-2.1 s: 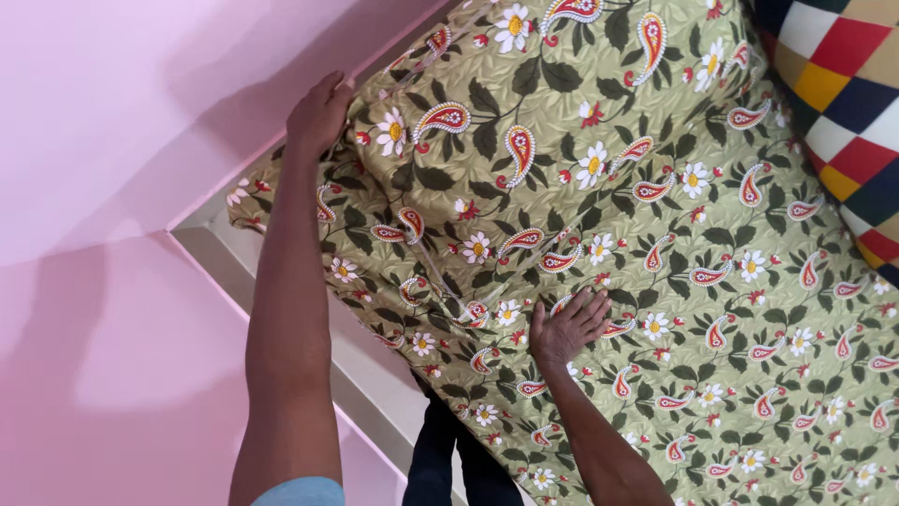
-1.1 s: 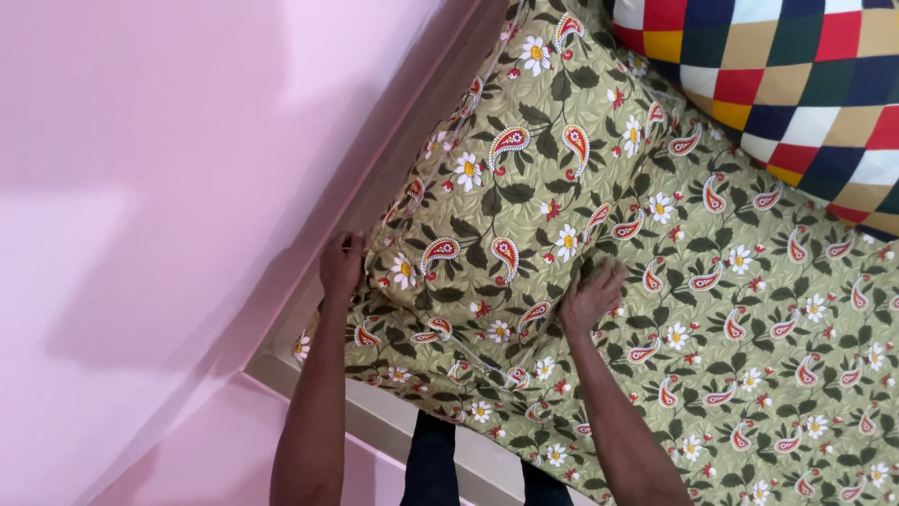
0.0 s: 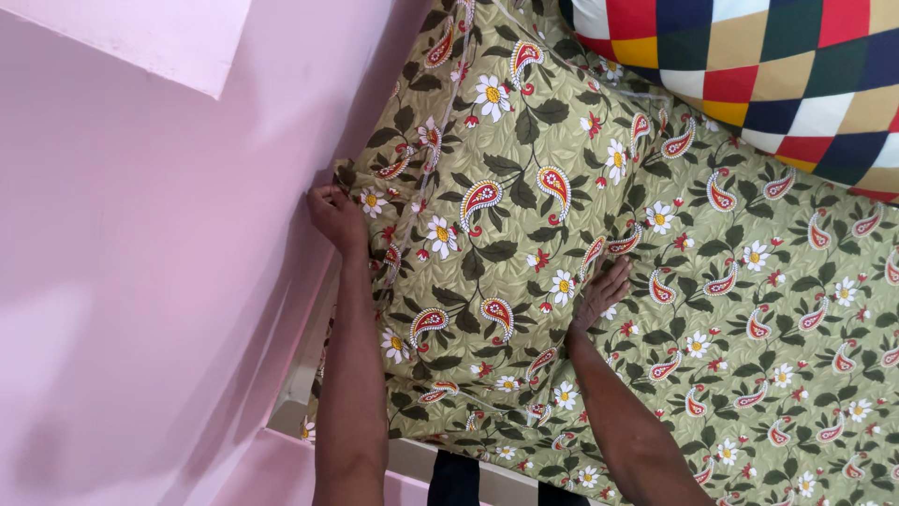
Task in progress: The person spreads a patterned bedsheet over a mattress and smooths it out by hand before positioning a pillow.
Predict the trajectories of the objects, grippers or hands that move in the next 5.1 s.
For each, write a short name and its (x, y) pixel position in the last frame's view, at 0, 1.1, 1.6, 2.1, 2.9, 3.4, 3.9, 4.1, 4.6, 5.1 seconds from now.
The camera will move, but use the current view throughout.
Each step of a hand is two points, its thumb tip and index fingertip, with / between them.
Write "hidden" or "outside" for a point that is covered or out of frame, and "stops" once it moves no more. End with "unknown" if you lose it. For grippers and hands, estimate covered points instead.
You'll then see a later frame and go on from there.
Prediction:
green floral pillow: (506, 232) (506, 232) (506, 232) (506, 232) (504, 223) (526, 225) (517, 227) (514, 221) (515, 233) (498, 235)
left hand: (341, 191)/(340, 193) (425, 123)/(423, 128) (377, 109)/(368, 109) (370, 101)/(366, 103) (457, 233)/(419, 202) (549, 213)/(477, 141) (474, 201)/(440, 168) (441, 262)/(407, 237) (456, 352)/(394, 359) (548, 340)/(538, 316)
right hand: (602, 274)/(612, 250) (598, 278)/(605, 251) (598, 279)/(603, 250) (595, 285)/(601, 250) (595, 282)/(598, 252) (598, 280)/(602, 251) (600, 282)/(601, 253) (599, 277)/(603, 250) (603, 274)/(611, 254) (553, 348)/(568, 322)

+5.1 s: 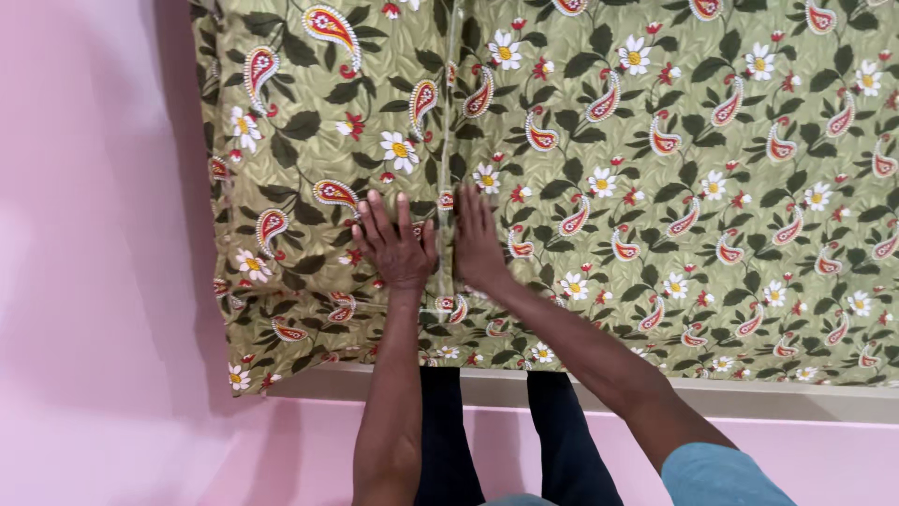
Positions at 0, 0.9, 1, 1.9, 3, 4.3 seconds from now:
green floral bedsheet: (646, 197) (623, 235) (627, 235) (659, 253) (765, 214) outside
green floral pillow: (330, 119) (337, 175) (337, 175) (337, 175) (337, 175) hidden
left hand: (429, 219)/(400, 194) (428, 210)/(398, 190) (428, 211)/(399, 190) (416, 219)/(393, 191) (866, 266)/(874, 220) (876, 263)/(883, 219)
right hand: (460, 234)/(465, 201) (500, 387)/(478, 353) (511, 413)/(490, 379) (545, 317)/(563, 277) (839, 304)/(890, 296) outside

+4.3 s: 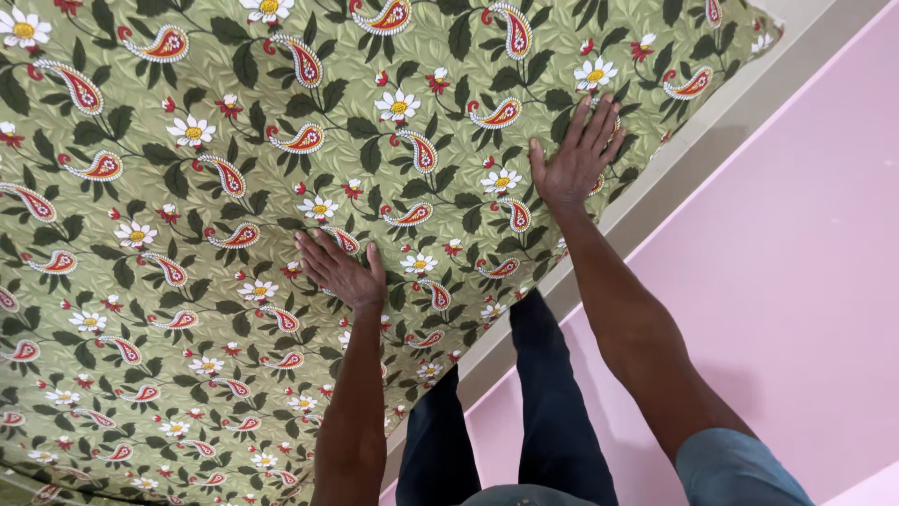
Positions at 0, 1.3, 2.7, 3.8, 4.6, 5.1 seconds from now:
green floral bedsheet: (295, 197) (295, 149) (345, 102) (273, 184) stops
left hand: (372, 239)/(316, 226) (460, 133)/(393, 131) (541, 53)/(476, 91) (619, 12)/(554, 50) outside outside
right hand: (535, 137)/(591, 98) outside outside outside outside outside

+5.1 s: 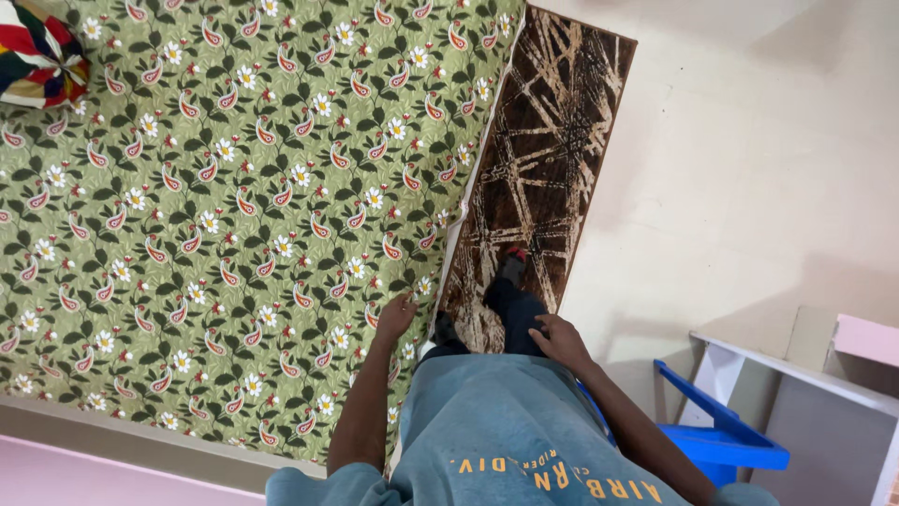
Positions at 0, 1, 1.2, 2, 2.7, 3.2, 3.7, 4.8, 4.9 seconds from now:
left hand: (420, 299)/(410, 292) (473, 173)/(461, 181) (473, 109)/(461, 122) outside/(522, 2) outside outside outside outside outside
right hand: (531, 332)/(538, 317) (602, 116)/(606, 109) (627, 77)/(629, 74) outside outside outside outside outside outside

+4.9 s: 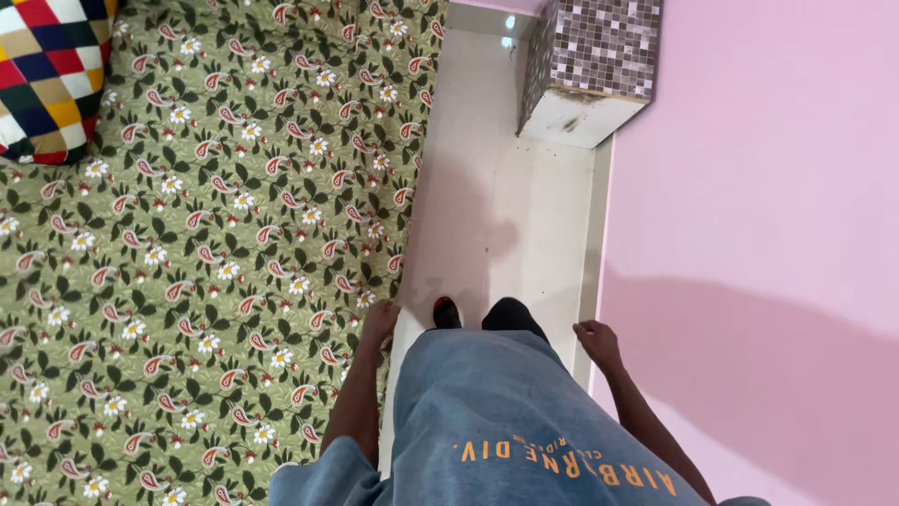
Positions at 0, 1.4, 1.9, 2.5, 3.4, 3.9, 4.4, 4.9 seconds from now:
green floral pillow: (281, 17) (281, 17) (281, 17) (268, 10) (260, 11) (263, 13) outside outside
left hand: (401, 300)/(395, 301) (391, 146)/(390, 157) (350, 62)/(346, 75) (327, 8)/(303, 35) (304, 11)/(291, 49) (306, 23)/(305, 58) outside outside
right hand: (566, 323)/(573, 323) (470, 59)/(470, 55) (430, 1)/outside outside outside outside outside outside

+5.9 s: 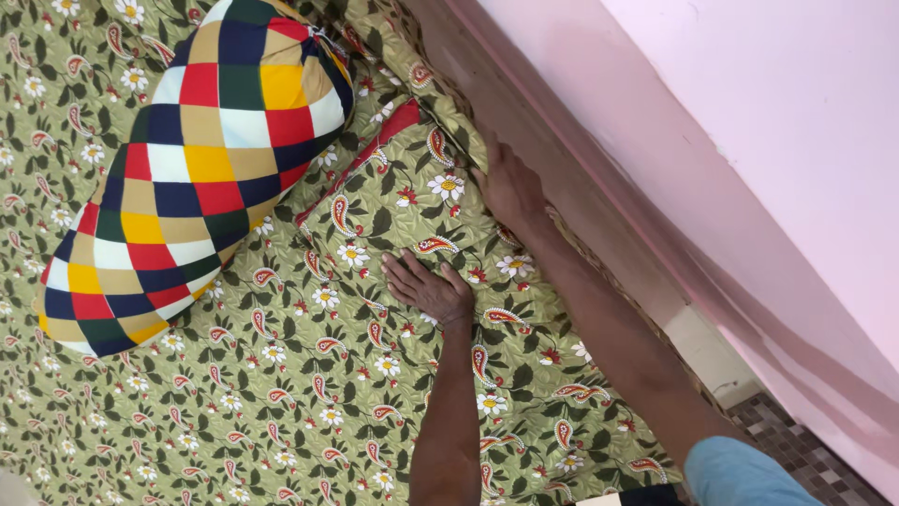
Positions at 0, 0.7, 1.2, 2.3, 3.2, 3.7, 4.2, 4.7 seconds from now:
green floral bedsheet: (253, 372) (293, 397) (288, 396) (328, 395) (348, 381) (325, 429) stops
left hand: (441, 263)/(401, 251) (446, 263)/(402, 252) (445, 263)/(401, 252) (444, 262)/(402, 251) (442, 256)/(400, 250) (506, 422)/(470, 405) (424, 300)/(373, 293) (432, 380)/(405, 361)
right hand: (474, 172)/(494, 131) (593, 252)/(594, 245) (599, 232)/(595, 240) (635, 250)/(636, 254) (703, 333)/(713, 340) (482, 320)/(495, 282) (495, 308)/(505, 274) (499, 304)/(507, 272)

